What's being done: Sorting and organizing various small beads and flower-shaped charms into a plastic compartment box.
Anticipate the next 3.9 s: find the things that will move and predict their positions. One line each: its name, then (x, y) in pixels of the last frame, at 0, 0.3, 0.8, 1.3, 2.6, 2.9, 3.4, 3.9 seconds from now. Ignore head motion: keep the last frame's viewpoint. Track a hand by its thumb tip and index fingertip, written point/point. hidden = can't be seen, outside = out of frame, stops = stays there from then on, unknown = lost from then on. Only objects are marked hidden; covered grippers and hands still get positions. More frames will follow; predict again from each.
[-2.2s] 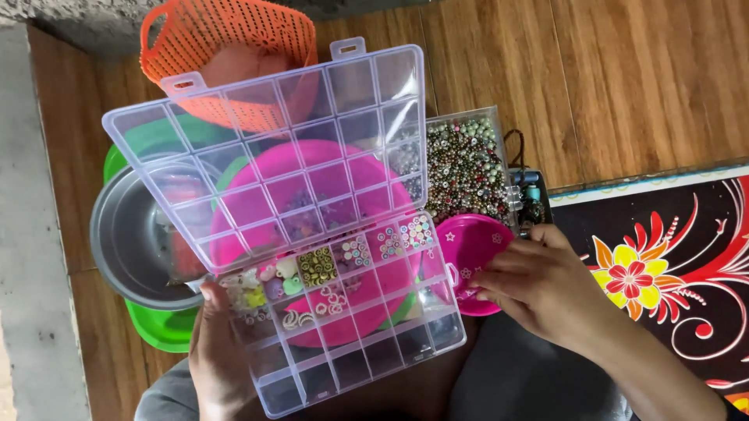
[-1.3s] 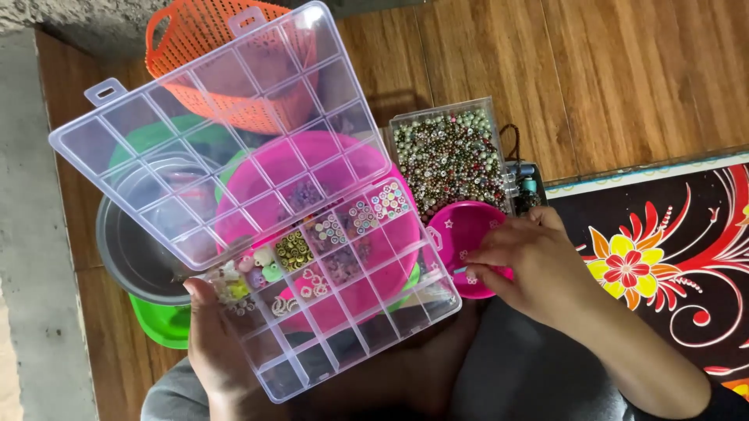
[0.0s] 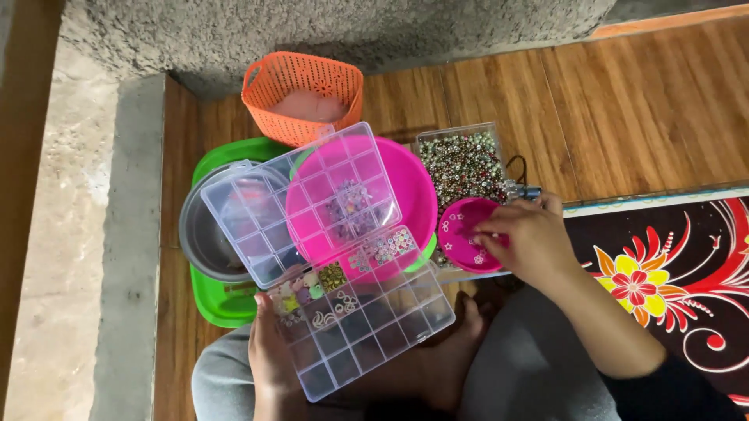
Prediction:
clear plastic compartment box: (332, 263) (342, 271) (350, 275) (351, 276) (357, 260) (363, 261) (366, 263) (367, 267)
small blue-handled tweezers: (480, 236) (471, 213) (463, 209) (464, 212) (489, 228) (484, 229) (471, 242) (465, 237)
left hand: (257, 300)/(288, 281) (269, 309)/(302, 291) (278, 313)/(310, 300) (278, 312)/(310, 302) (279, 287)/(310, 277) (289, 287)/(317, 277) (293, 287)/(322, 279) (293, 291)/(322, 281)
right hand: (482, 238)/(481, 233) (476, 214)/(482, 216) (463, 210)/(475, 211) (463, 214)/(471, 213) (488, 233)/(490, 226) (483, 236)/(484, 232) (468, 253)/(468, 247) (463, 245)/(462, 239)

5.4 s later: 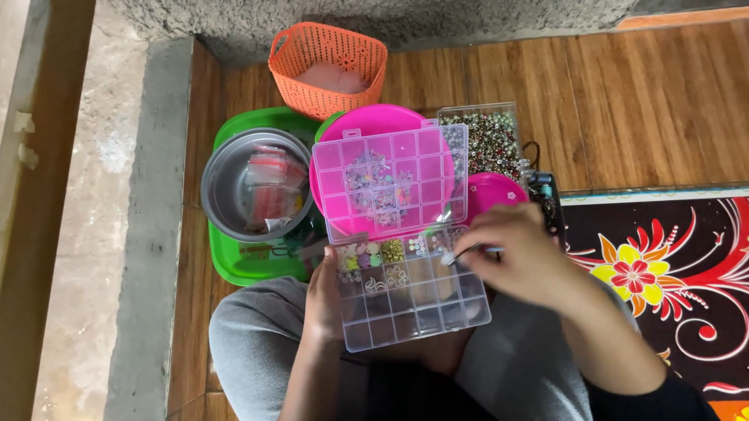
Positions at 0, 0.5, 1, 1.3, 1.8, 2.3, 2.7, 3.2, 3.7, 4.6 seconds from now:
clear plastic compartment box: (396, 239) (380, 234) (365, 236) (373, 237) (377, 238) (423, 237) (408, 235) (389, 233) (380, 236) (379, 239)
small blue-handled tweezers: (470, 250) (490, 194) (485, 196) (474, 204) (473, 208) (411, 272) (533, 174) (512, 199) (505, 207) (502, 228)
left hand: (324, 246)/(351, 250) (309, 254)/(338, 250) (294, 256)/(324, 251) (301, 255)/(330, 251) (304, 257)/(333, 251) (353, 242)/(379, 252) (332, 249)/(361, 244) (317, 250)/(344, 245) (308, 254)/(337, 251) (308, 256)/(338, 250)
right hand: (464, 264)/(454, 257) (499, 195)/(499, 193) (494, 191)/(496, 194) (484, 199)/(487, 201) (479, 204)/(484, 203) (418, 271)/(416, 262) (551, 173)/(554, 174) (521, 197)/(533, 207) (509, 203)/(514, 204) (500, 227)/(502, 225)

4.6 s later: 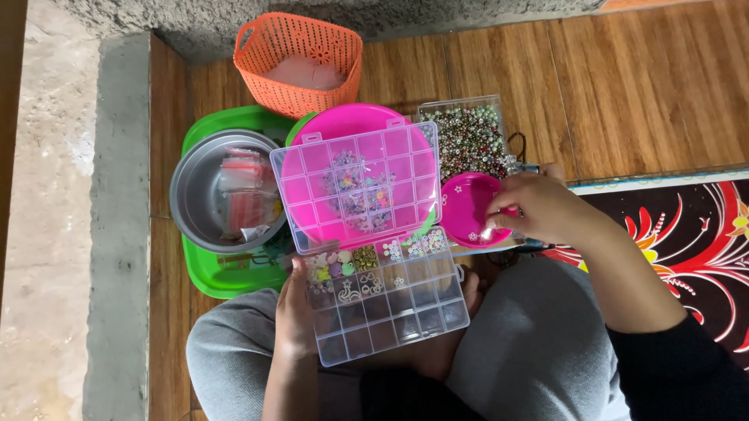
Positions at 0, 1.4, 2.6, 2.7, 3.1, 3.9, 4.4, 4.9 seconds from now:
clear plastic compartment box: (367, 243) (388, 239) (421, 239) (431, 240) (370, 216) (378, 224) (366, 227) (362, 228)
small blue-handled tweezers: (494, 226) (477, 210) (418, 272) (420, 271) (505, 223) (508, 224) (498, 222) (509, 230)
left hand: (292, 266)/(324, 257) (314, 265)/(341, 257) (347, 262)/(376, 254) (352, 259)/(376, 253) (290, 242)/(323, 231) (296, 250)/(328, 244) (286, 255)/(320, 245) (281, 255)/(314, 244)
right hand: (492, 225)/(494, 222) (487, 209)/(491, 208) (420, 273)/(422, 274) (423, 273)/(426, 272) (504, 221)/(507, 216) (511, 225)/(510, 220) (503, 221)/(503, 225) (503, 237)/(505, 235)

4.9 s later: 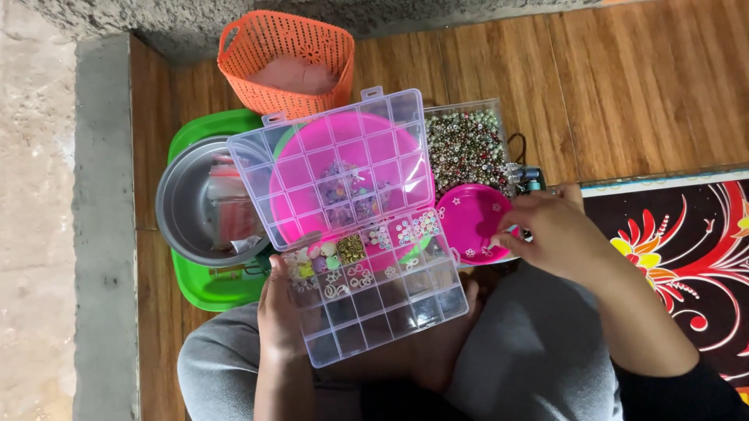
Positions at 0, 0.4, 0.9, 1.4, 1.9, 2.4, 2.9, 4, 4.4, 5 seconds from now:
clear plastic compartment box: (356, 233) (356, 232) (355, 237) (372, 235) (338, 234) (341, 235) (368, 234) (355, 233) stops
small blue-handled tweezers: (507, 234) (502, 230) (490, 235) (466, 247) (472, 201) (462, 203) (469, 228) (499, 204) (496, 203) (489, 211)
left hand: (272, 263)/(306, 250) (273, 264)/(303, 248) (270, 265)/(307, 250) (288, 263)/(318, 252) (252, 270)/(288, 254) (259, 267)/(292, 248) (287, 262)/(323, 250) (275, 260)/(310, 248) (272, 262)/(303, 246) (273, 263)/(308, 250)
right hand: (501, 242)/(503, 239) (495, 235)/(502, 233) (483, 246)/(486, 240) (457, 256)/(463, 255) (478, 199)/(487, 200) (454, 206)/(464, 205) (447, 240)/(453, 240) (496, 201)/(511, 194) (493, 202)/(504, 199) (486, 218)/(488, 212)

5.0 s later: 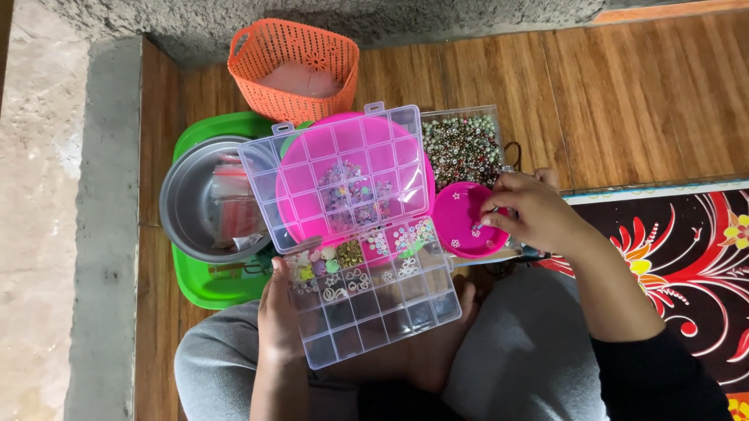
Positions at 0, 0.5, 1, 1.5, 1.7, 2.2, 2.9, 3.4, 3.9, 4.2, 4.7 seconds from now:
clear plastic compartment box: (355, 237) (356, 239) (367, 236) (379, 239) (369, 240) (364, 238) (382, 237) (340, 242) (356, 242) (375, 242) (361, 240)
small blue-handled tweezers: (487, 218) (496, 227) (498, 227) (487, 209) (506, 220) (500, 226) (415, 257) (470, 238) (469, 236) (423, 260) (482, 196)
white flower charm: (475, 232) (483, 233) (491, 234) hidden hidden hidden hidden hidden hidden hidden hidden
left hand: (274, 264)/(308, 253) (274, 266)/(310, 253) (286, 263)/(321, 253) (300, 266)/(329, 254) (289, 263)/(324, 254) (287, 262)/(321, 252) (303, 263)/(335, 255) (260, 273)/(293, 262) (276, 268)/(311, 256) (295, 264)/(332, 253) (283, 267)/(314, 259)
right hand: (484, 224)/(486, 218) (495, 234)/(496, 234) (505, 223)/(502, 225) (489, 221)/(488, 207) (506, 213)/(508, 210) (501, 232)/(496, 232) (418, 261)/(424, 263) (477, 239)/(474, 233) (474, 235)/(472, 232) (424, 264)/(426, 262) (483, 192)/(492, 196)

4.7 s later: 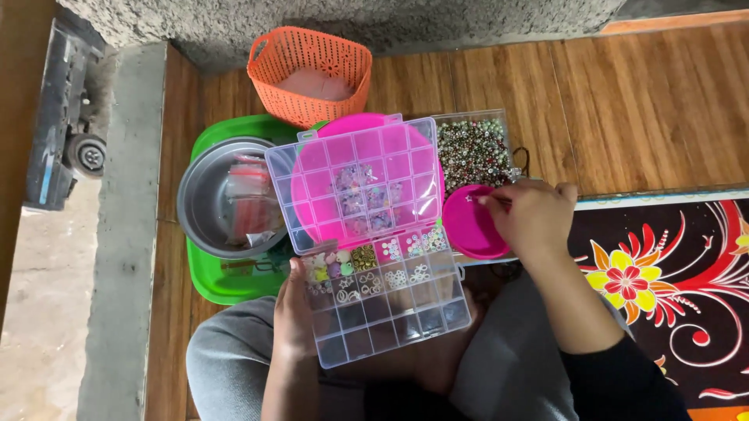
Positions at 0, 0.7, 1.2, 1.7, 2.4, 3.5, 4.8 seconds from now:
clear plastic compartment box: (367, 242) (370, 243) (372, 243) (371, 244) (395, 245) (417, 267) (360, 297)
small blue-handled tweezers: (487, 200) (477, 202) (477, 202) (475, 196) (489, 214) (410, 317) outside
left hand: (291, 266)/(322, 259) (292, 269)/(321, 259) (294, 270)/(324, 262) (293, 272)/(323, 262) (311, 256)/(343, 262) (340, 282)/(372, 278) (275, 321)/(317, 312)
right hand: (488, 196)/(497, 200) (474, 200)/(483, 205) (476, 199)/(488, 205) (469, 194)/(484, 200) (482, 215)/(480, 211) (404, 322)/(408, 320) outside/(447, 413)

